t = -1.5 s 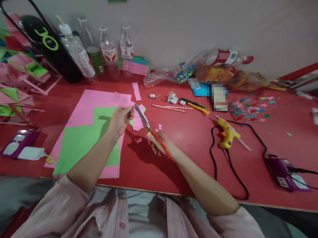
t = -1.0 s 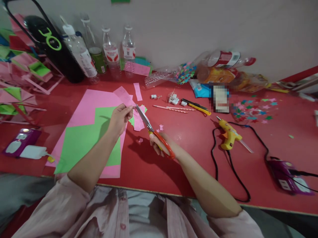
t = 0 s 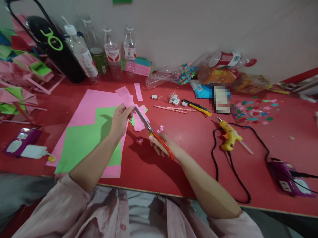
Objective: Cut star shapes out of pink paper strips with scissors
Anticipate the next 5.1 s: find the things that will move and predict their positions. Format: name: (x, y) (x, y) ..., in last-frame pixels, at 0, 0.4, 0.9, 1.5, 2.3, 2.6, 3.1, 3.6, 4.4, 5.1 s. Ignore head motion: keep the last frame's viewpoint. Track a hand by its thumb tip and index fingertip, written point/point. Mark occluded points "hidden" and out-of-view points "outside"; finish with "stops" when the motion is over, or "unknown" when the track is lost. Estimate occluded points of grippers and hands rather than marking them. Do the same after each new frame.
pink paper strip with star outlines: (125, 97) (125, 96) (126, 96) (126, 96) (124, 97) (123, 101) (125, 104) (126, 106) (126, 103) (129, 94)

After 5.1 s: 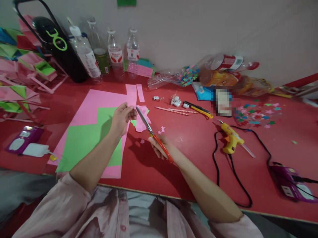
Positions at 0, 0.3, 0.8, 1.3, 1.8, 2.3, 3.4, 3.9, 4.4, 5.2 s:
pink paper strip with star outlines: (131, 95) (132, 95) (133, 96) (134, 95) (137, 95) (140, 97) (139, 97) (138, 95) stops

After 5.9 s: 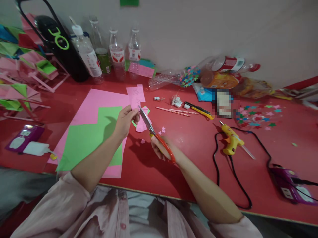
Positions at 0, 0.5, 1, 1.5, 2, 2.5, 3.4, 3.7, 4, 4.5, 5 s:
pink paper strip with star outlines: (133, 97) (134, 98) (134, 97) (142, 100) (143, 105) (146, 108) (146, 111) stops
left hand: (138, 109)/(138, 114) (138, 110)/(137, 114) (137, 110)/(137, 114) (133, 107)/(130, 111) (135, 107)/(133, 111) (135, 108)/(132, 112) (135, 110)/(129, 113) (135, 108)/(132, 113) stops

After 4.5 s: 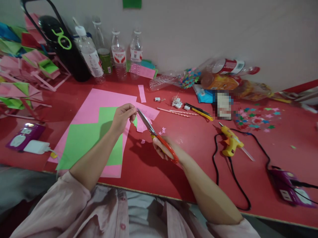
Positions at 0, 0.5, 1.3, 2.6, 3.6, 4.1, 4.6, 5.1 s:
pink paper strip with star outlines: (148, 111) (148, 112) (148, 105) (148, 102) (148, 104) (148, 104) (145, 114) (144, 115)

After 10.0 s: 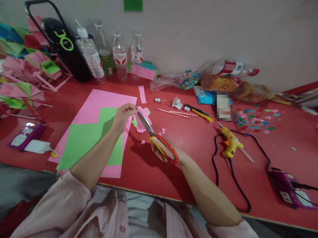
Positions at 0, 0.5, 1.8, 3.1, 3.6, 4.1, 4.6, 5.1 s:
scissors with red and yellow handles: (155, 135) (156, 135) (154, 136) (156, 135) (156, 135) (157, 132) (177, 120) (185, 118)
pink paper strip with star outlines: (146, 117) (149, 114) (149, 116) (148, 116) (148, 116) (148, 116) (159, 126) (166, 121)
small pink paper star: hidden hidden hidden hidden hidden (138, 110) (148, 121) (156, 132)
left hand: (135, 110)/(135, 112) (138, 112)/(136, 114) (137, 112)/(133, 115) (136, 114)/(134, 115) (137, 114)/(134, 116) (138, 114)/(135, 115) (149, 123)/(146, 125) (154, 133)/(152, 134)
right hand: (151, 135)/(154, 150) (154, 135)/(155, 149) (149, 138)/(153, 149) (150, 137)/(157, 148) (150, 138)/(156, 149) (153, 135)/(157, 146) (164, 127)/(168, 131) (169, 123)/(173, 129)

